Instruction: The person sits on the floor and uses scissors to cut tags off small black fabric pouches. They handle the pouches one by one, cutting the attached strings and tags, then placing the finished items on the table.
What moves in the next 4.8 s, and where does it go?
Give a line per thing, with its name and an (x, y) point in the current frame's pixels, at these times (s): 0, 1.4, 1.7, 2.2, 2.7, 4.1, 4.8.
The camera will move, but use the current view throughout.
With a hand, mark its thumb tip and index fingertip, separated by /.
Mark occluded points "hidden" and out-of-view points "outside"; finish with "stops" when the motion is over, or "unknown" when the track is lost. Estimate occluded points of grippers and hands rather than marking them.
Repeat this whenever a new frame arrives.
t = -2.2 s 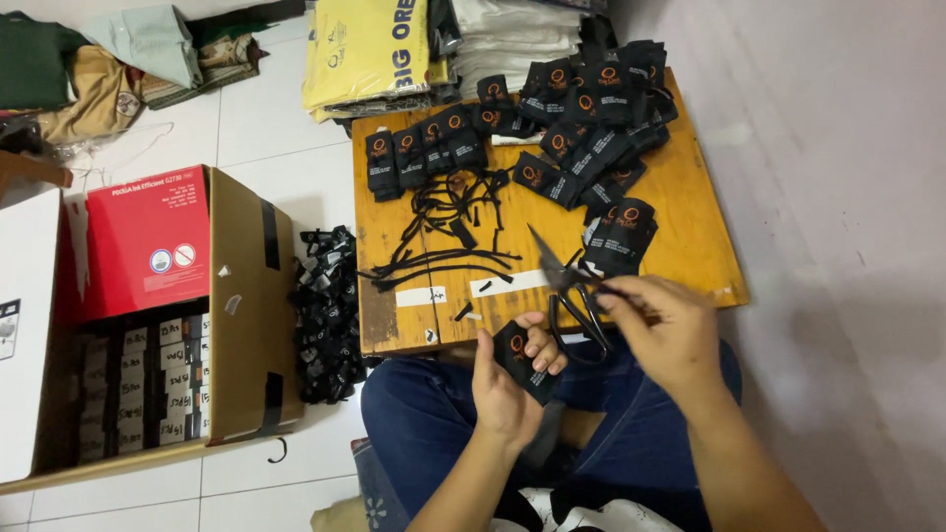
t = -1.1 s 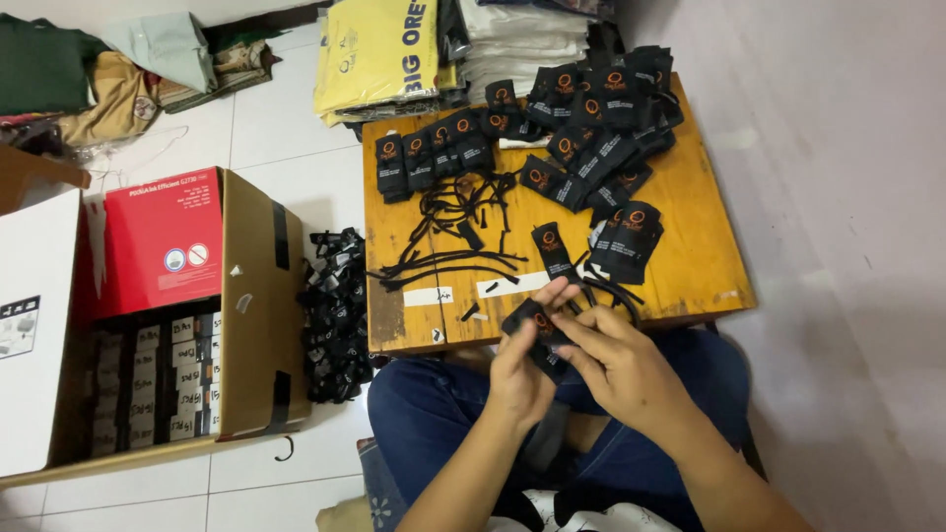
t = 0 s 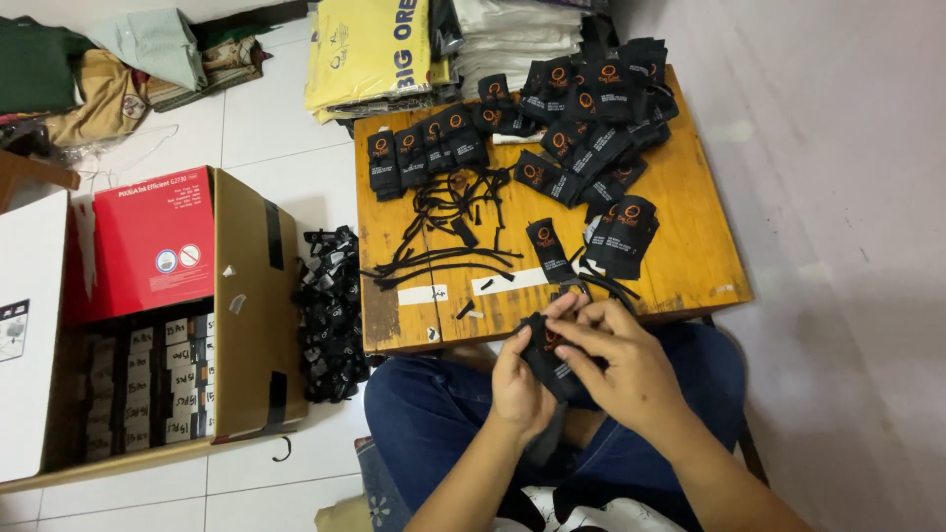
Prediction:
bundle of black fabric labels: (550, 358) (559, 389) (537, 387) (549, 409) (495, 328) (555, 316) (486, 369)
left hand: (527, 328)/(567, 293) (574, 345)/(584, 337) (526, 351)/(558, 323) (534, 396)/(564, 345) (510, 336)/(508, 305) (427, 285)/(434, 284) (447, 361)/(469, 388)
right hand: (560, 347)/(550, 322) (550, 455)/(530, 327) (586, 361)/(590, 328) (550, 404)/(553, 389) (507, 330)/(512, 316) (571, 331)/(576, 308) (496, 377)/(491, 357)

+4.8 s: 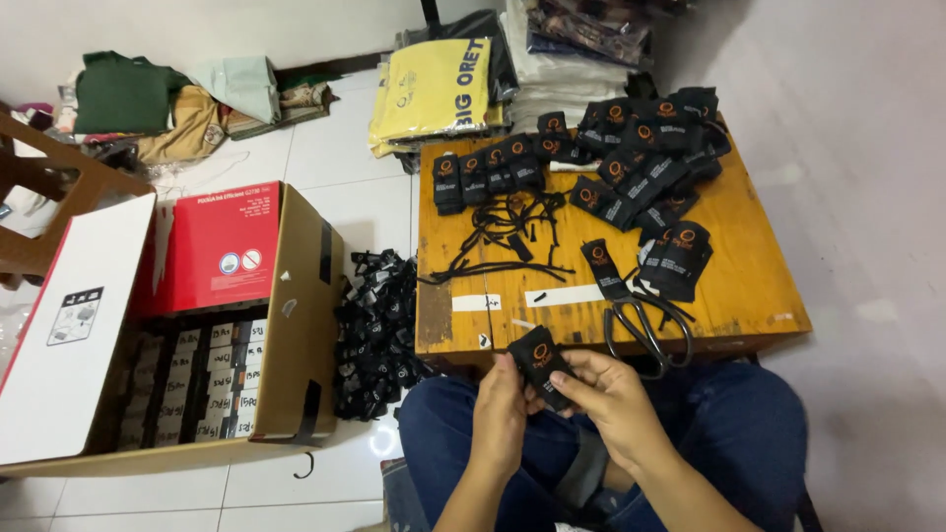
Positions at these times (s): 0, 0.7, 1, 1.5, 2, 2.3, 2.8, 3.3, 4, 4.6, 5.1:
bundle of black fabric labels: (542, 368) (548, 358) (562, 314) (564, 331) (565, 332) (566, 335) (568, 335) stops
left hand: (506, 355)/(526, 385) (553, 353)/(557, 338) (570, 317)/(548, 300) (560, 348)/(534, 311) (560, 346)/(549, 327) (568, 327)/(559, 320) (564, 317)/(557, 314) (547, 324)/(551, 316) (554, 331)/(555, 327) (563, 326)/(561, 317) (558, 319)/(562, 318)
right hand: (553, 377)/(547, 359) (599, 346)/(589, 335) (575, 324)/(577, 323) (567, 324)/(566, 330) (564, 320)/(557, 316) (567, 323)/(555, 317) (564, 329)/(555, 323) (565, 323)/(559, 312) (569, 325)/(558, 297) (574, 317)/(573, 321) (573, 338)/(574, 316)

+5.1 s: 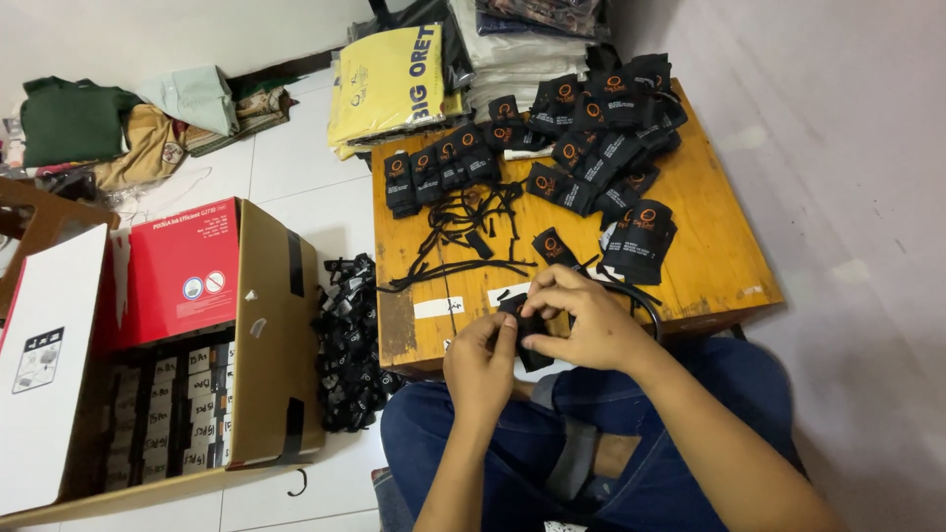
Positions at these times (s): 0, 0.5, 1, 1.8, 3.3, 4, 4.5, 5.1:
left hand: (511, 323)/(517, 321) (503, 345)/(503, 336) (498, 375)/(519, 333) (502, 374)/(511, 327) (500, 328)/(508, 323) (512, 325)/(520, 343) (519, 334)/(525, 324) (521, 334)/(516, 332)
right hand: (529, 341)/(528, 319) (531, 315)/(528, 308) (530, 307)/(535, 310) (525, 315)/(515, 310) (538, 321)/(517, 321) (527, 329)/(525, 321) (525, 317)/(507, 303) (528, 325)/(517, 321)

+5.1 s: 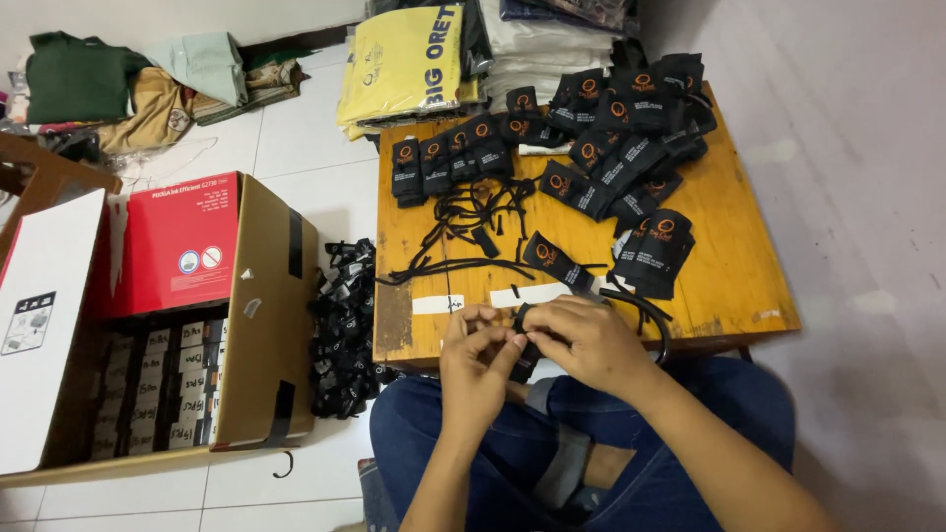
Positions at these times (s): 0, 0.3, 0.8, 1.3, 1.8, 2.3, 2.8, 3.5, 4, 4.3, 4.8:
black-handled scissors: (608, 294) (608, 294) (608, 294) (608, 294) (608, 294) (597, 302) (587, 310) (618, 390) (589, 391) (593, 391) (577, 382)
left hand: (522, 340)/(516, 338) (519, 336)/(515, 334) (517, 328)/(523, 328) (518, 328)/(522, 328) (499, 348)/(503, 353) (503, 353)/(504, 354) (518, 339)/(512, 326) (512, 340)/(503, 341) (516, 346)/(500, 339) (510, 338)/(507, 331) (510, 342)/(495, 328)
right hand: (530, 333)/(519, 328) (530, 327)/(521, 330) (537, 321)/(527, 315) (531, 324)/(525, 323) (535, 314)/(543, 324) (542, 308)/(534, 288) (621, 357)/(610, 309) (642, 420)/(620, 381) (595, 468)/(586, 375) (601, 428)/(586, 372) (589, 420)/(577, 377)

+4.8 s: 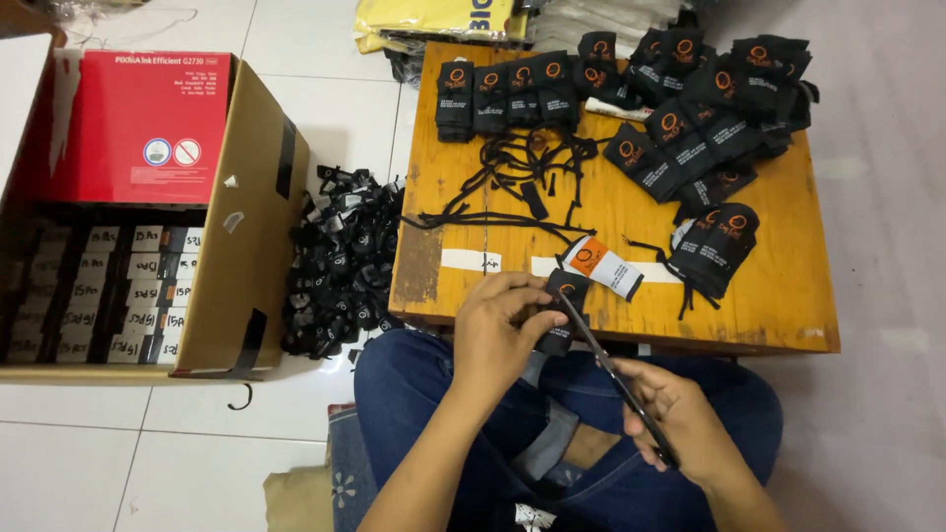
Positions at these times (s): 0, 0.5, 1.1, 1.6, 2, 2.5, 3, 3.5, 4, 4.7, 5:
black-handled scissors: (609, 366) (638, 388) (621, 371) (614, 368) (666, 314) (663, 299) stops
bundle of black fabric labels: (562, 309) (579, 305) (579, 305) (579, 305) (579, 305) (589, 328) (606, 392) (623, 416) (620, 402) (606, 426) (604, 391)
left hand: (565, 315)/(548, 297) (571, 342)/(552, 330) (557, 323)/(556, 324) (552, 318)/(551, 320) (527, 296)/(494, 240) (595, 356)/(608, 328) (635, 410)/(625, 356) (655, 433)/(649, 420) (609, 401)/(613, 380) (622, 431)/(623, 402) (623, 402)/(594, 375)
right hand: (619, 408)/(607, 361) (704, 459)/(622, 391) (674, 426)/(603, 374) (634, 417)/(600, 372) (677, 372)/(707, 330) (680, 354)/(714, 316) (633, 412)/(640, 388) (650, 429)/(650, 408) (648, 415)/(665, 365) (657, 424)/(662, 378) (610, 422)/(622, 384)

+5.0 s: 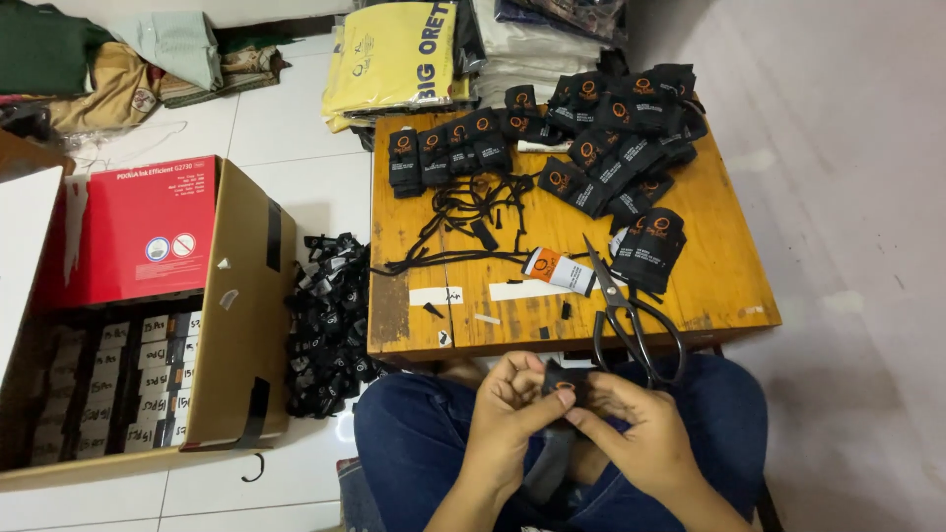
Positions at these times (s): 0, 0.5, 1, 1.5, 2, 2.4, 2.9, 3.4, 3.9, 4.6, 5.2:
bundle of black fabric labels: (566, 393) (618, 266) (672, 98) stops
bundle of black fabric labels: (650, 247) (650, 247) (650, 247) (650, 247) (662, 254) (676, 234) (655, 184) (564, 145) (552, 132) (548, 142) (543, 148)
left hand: (571, 396)/(542, 376) (481, 334)/(490, 337) (420, 290)/(419, 262) (421, 294)/(422, 273) (424, 297)/(426, 277) (429, 298)/(430, 276) (496, 168)/(506, 144) (553, 142)/(551, 116) (543, 134)/(546, 124) (535, 135)/(537, 132) (528, 130)/(530, 132)
right hand: (570, 419)/(576, 383) (634, 283)/(634, 269) (684, 115)/(680, 114) (678, 211)/(694, 196) (660, 254)/(683, 229) (707, 232)/(703, 216) (667, 151)/(659, 142) (553, 124)/(547, 112) (602, 117)/(595, 113) (606, 134)/(601, 134) (603, 143)/(599, 143)

